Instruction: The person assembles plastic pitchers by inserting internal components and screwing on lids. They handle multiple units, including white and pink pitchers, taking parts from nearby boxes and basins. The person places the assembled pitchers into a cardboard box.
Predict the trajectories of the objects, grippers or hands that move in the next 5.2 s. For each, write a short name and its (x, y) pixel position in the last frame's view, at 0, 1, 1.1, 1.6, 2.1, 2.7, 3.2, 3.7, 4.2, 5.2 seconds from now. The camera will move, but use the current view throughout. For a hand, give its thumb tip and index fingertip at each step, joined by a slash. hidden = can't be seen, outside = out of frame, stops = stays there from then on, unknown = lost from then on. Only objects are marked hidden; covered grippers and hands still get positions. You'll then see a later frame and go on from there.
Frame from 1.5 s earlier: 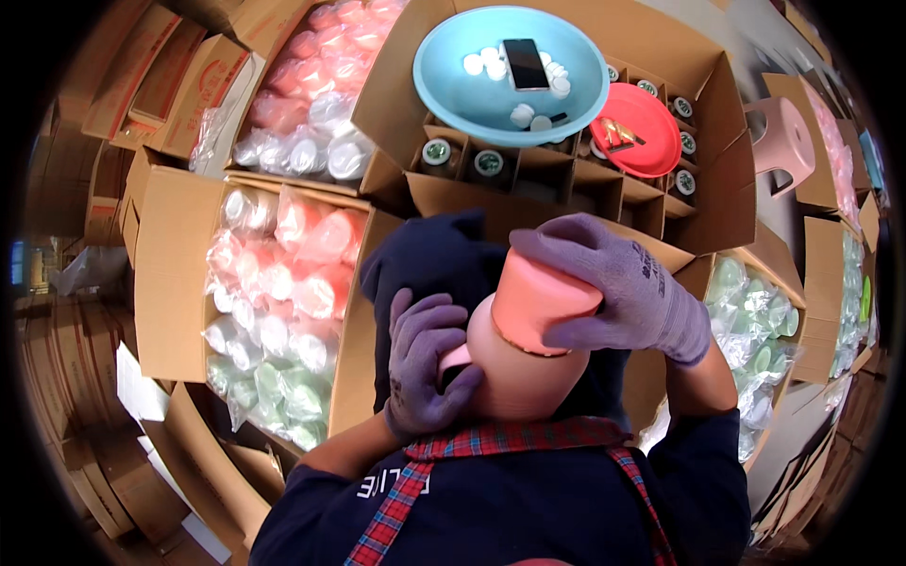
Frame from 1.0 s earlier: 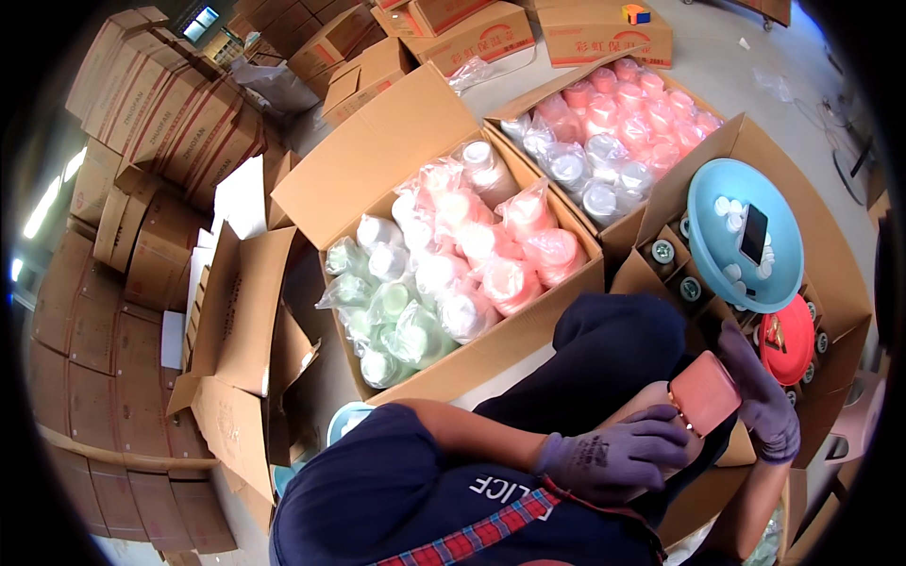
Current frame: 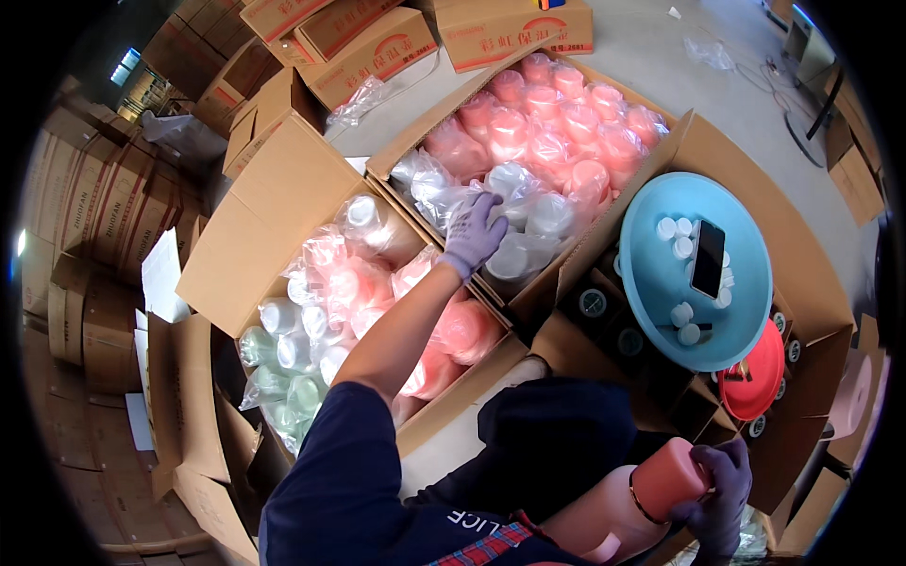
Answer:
pink pitcher with lid: (620, 512) (615, 507) (587, 532) (587, 532) (587, 532) (587, 532) (571, 542) (376, 353) (371, 246) (391, 248)
clear plastic bag: (372, 225) (376, 212) (386, 173) (738, 440) (752, 443) outside outside (372, 366) (365, 244) (390, 245)
left hand: (502, 218)/(496, 201) (369, 187)/(362, 179) (430, 214)/(427, 193) (644, 475)/(694, 387) (651, 407)/(657, 386) (502, 560)/(515, 561) (558, 563)/(544, 533) (335, 386)/(355, 383) (388, 281)/(387, 281) (371, 246)/(354, 234)
right hand: (664, 507)/(697, 456) (670, 495)/(701, 437) (667, 487)/(723, 416) (833, 373)/(814, 351) (780, 445)/(790, 420) outside outside (644, 560)/(647, 544) (651, 532)/(653, 514) (669, 481)/(668, 468)

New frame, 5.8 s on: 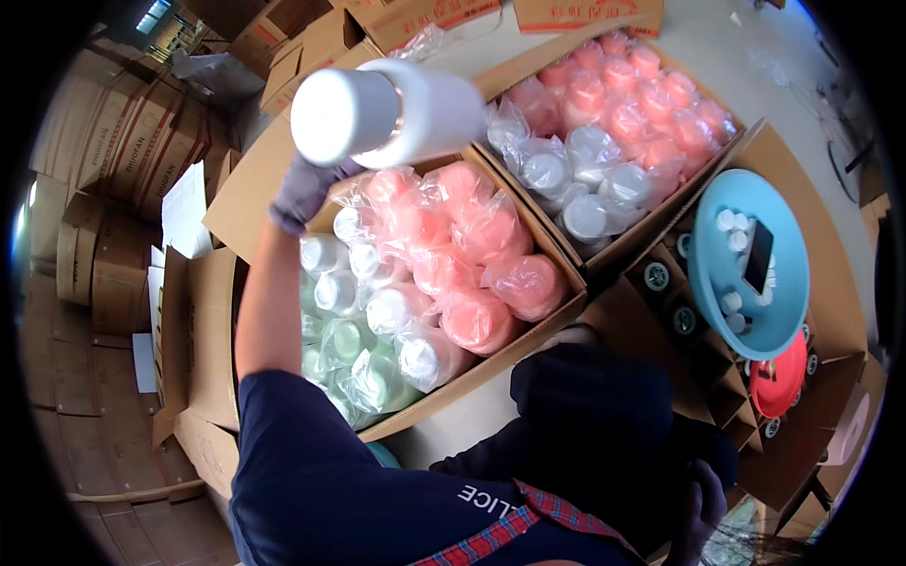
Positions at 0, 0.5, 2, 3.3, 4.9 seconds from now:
white pitcher body: (418, 113) (658, 511) (674, 518) (671, 497) (696, 480)
white cup-shaped lid: (340, 116) hidden hidden hidden (681, 550)
round white base cap with black center: hidden hidden (656, 431) (710, 299) (716, 260)
left hand: (354, 169)/(359, 141) (616, 476)/(634, 465) (701, 542)/(756, 458) (762, 386)/(767, 312) (664, 552)/(685, 479)
right hand: (694, 482)/(702, 460) (710, 520)/(729, 496) (788, 408)/(778, 379) (767, 378)/(780, 347) outside/(706, 527)

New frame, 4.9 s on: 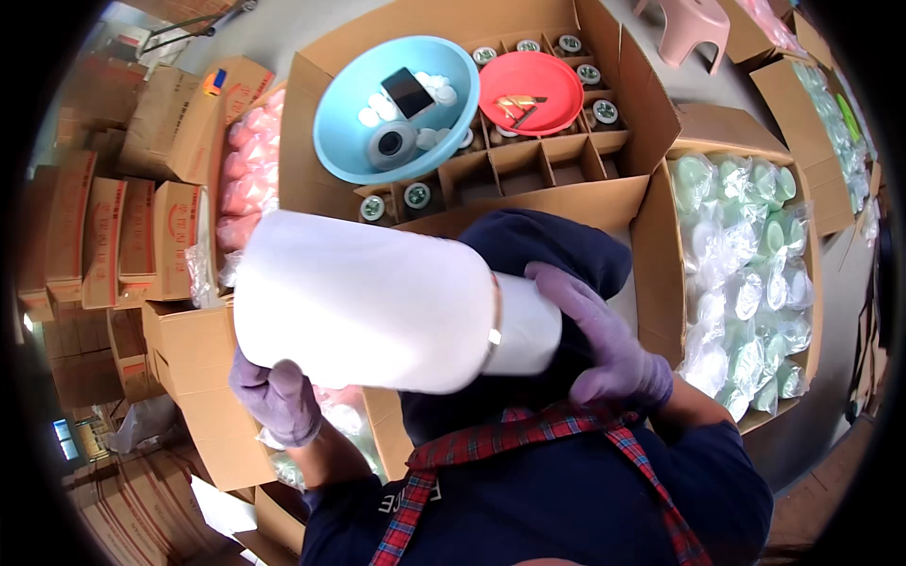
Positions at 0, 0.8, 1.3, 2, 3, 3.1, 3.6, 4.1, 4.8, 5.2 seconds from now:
white pitcher body: (371, 304) (324, 308) (374, 356) (360, 388) (391, 392) (386, 392) (377, 384) (385, 386) (430, 429) (441, 448)
white cup-shaped lid: (524, 325) (538, 318) (454, 148) (410, 144) stops
thin metal knife: (450, 125) (450, 125) (450, 125) (450, 125) hidden hidden hidden (435, 124) (554, 351) (537, 429)
left hand: (323, 389)/(310, 333) (257, 329)/(274, 304) (287, 322)/(285, 298) (338, 380)/(334, 369) (343, 360)/(356, 352) (340, 359)/(355, 352) (334, 350)/(351, 343) (339, 351)/(360, 344) (388, 479)/(411, 376) (414, 499)/(426, 402)
right hand: (557, 369)/(549, 270) (559, 354)/(533, 292) (453, 179)/(459, 94) (527, 106)/(527, 98) (449, 129)/(453, 128) (449, 131)/(454, 131) (450, 136)/(449, 136) (448, 113)/(448, 107) (583, 372)/(561, 355) (576, 431)/(560, 424)

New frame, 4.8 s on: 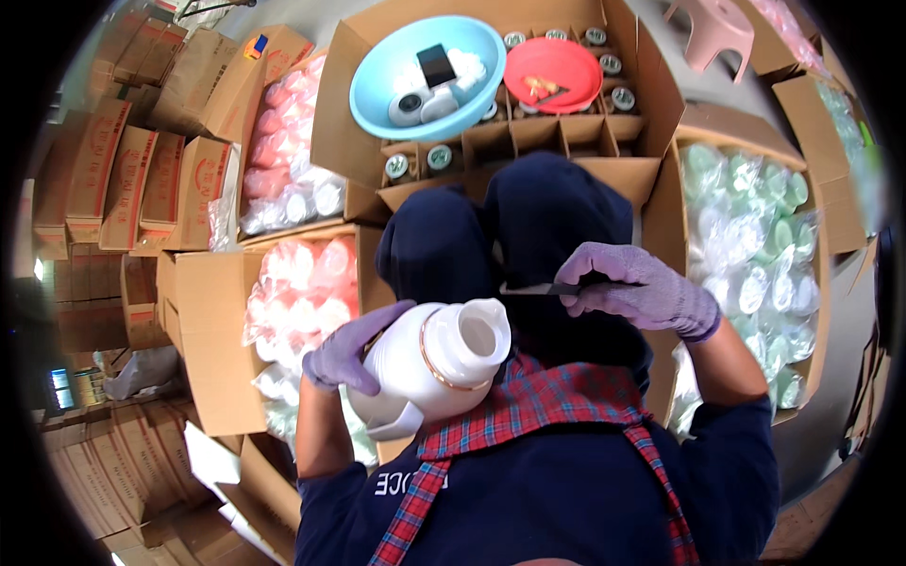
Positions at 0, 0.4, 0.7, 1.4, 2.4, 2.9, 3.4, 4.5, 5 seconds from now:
white pitcher body: (425, 362) (426, 383) (427, 381) (437, 389) (435, 392) (410, 381) (411, 392) (406, 413) (398, 393)
thin metal knife: (555, 289) (534, 375) (526, 371) (525, 367) (496, 363) (494, 362) (505, 395) hidden (606, 343)
left hand: (373, 397)/(415, 306) (395, 426)/(424, 331) (393, 428)/(413, 329) (409, 421)/(429, 335) (380, 399)/(430, 332) (370, 377)/(389, 335) (395, 342)/(401, 329) (453, 351)/(466, 324) (488, 353)/(505, 334)
right hand: (580, 301)/(560, 283) (569, 372)/(554, 367) (549, 369)/(544, 368) (560, 368)/(553, 356) (524, 351)/(527, 334) (512, 360)/(529, 356) (529, 389)/(540, 393) (515, 380)/(496, 352) (542, 405)/(512, 379)

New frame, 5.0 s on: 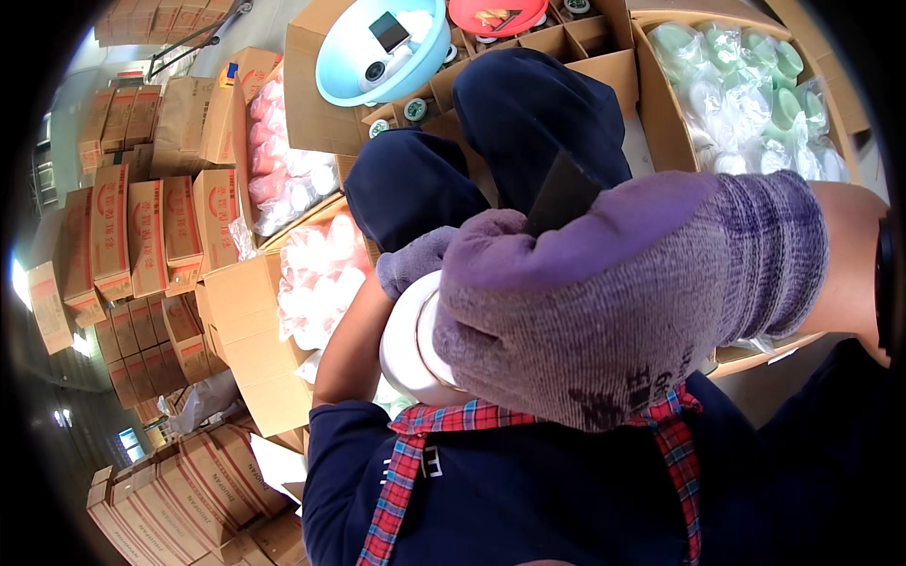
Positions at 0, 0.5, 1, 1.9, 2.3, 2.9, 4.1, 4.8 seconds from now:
white pitcher body: (419, 344) (406, 272) (370, 214) (464, 203) (469, 198) (469, 198) (631, 201) (448, 190)
thin metal knife: (559, 195) (490, 217) (498, 106) (503, 21) stops
silver glass vacuum liner: (576, 4) (576, 4) (576, 4) (597, 28) outside (368, 30) (609, 217) (420, 151)
left hand: (488, 276)/(503, 252) (336, 233)/(321, 225) (307, 238)/(289, 237) (375, 158)/(386, 172) (360, 121)/(346, 90) (319, 55)/(267, 54) (554, 297)/(427, 119) (435, 265)/(436, 247)
right hand: (496, 284)/(444, 253) (562, 216)/(515, 174) (562, 122)/(513, 91) (577, 17)/(584, 4) outside outside (667, 175)/(654, 142) (450, 194)/(453, 163)

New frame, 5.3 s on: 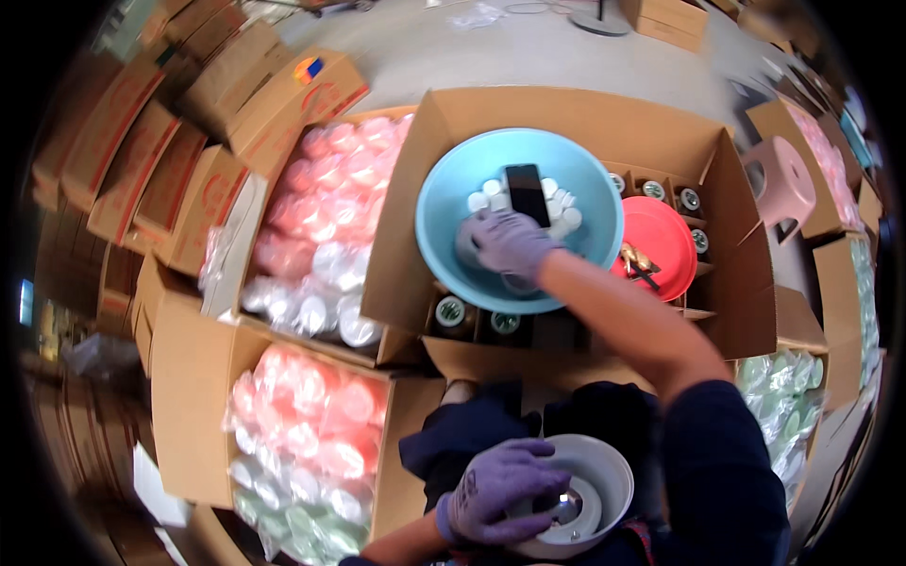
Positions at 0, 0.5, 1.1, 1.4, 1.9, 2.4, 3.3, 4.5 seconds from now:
white pitcher body: (569, 495) (567, 514) (561, 563) (574, 564) (566, 547) (562, 552) (568, 550) outside
round white base cap with black center: (478, 241) (464, 310) (560, 541) (575, 541) (577, 517) (569, 526) (576, 520) outside
left hand: (546, 520)/(569, 476) (486, 462)/(431, 356) (529, 563)/(550, 495) outside/(549, 516) (455, 444)/(490, 399) (476, 456)/(491, 428) (507, 496)/(520, 445) (528, 562)/(523, 551)
right hand: (491, 243)/(481, 229) (488, 347)/(463, 276) (596, 518)/(577, 492) (600, 520)/(578, 511) (628, 528)/(656, 498) outside/(658, 543) (595, 562)/(615, 509) outside

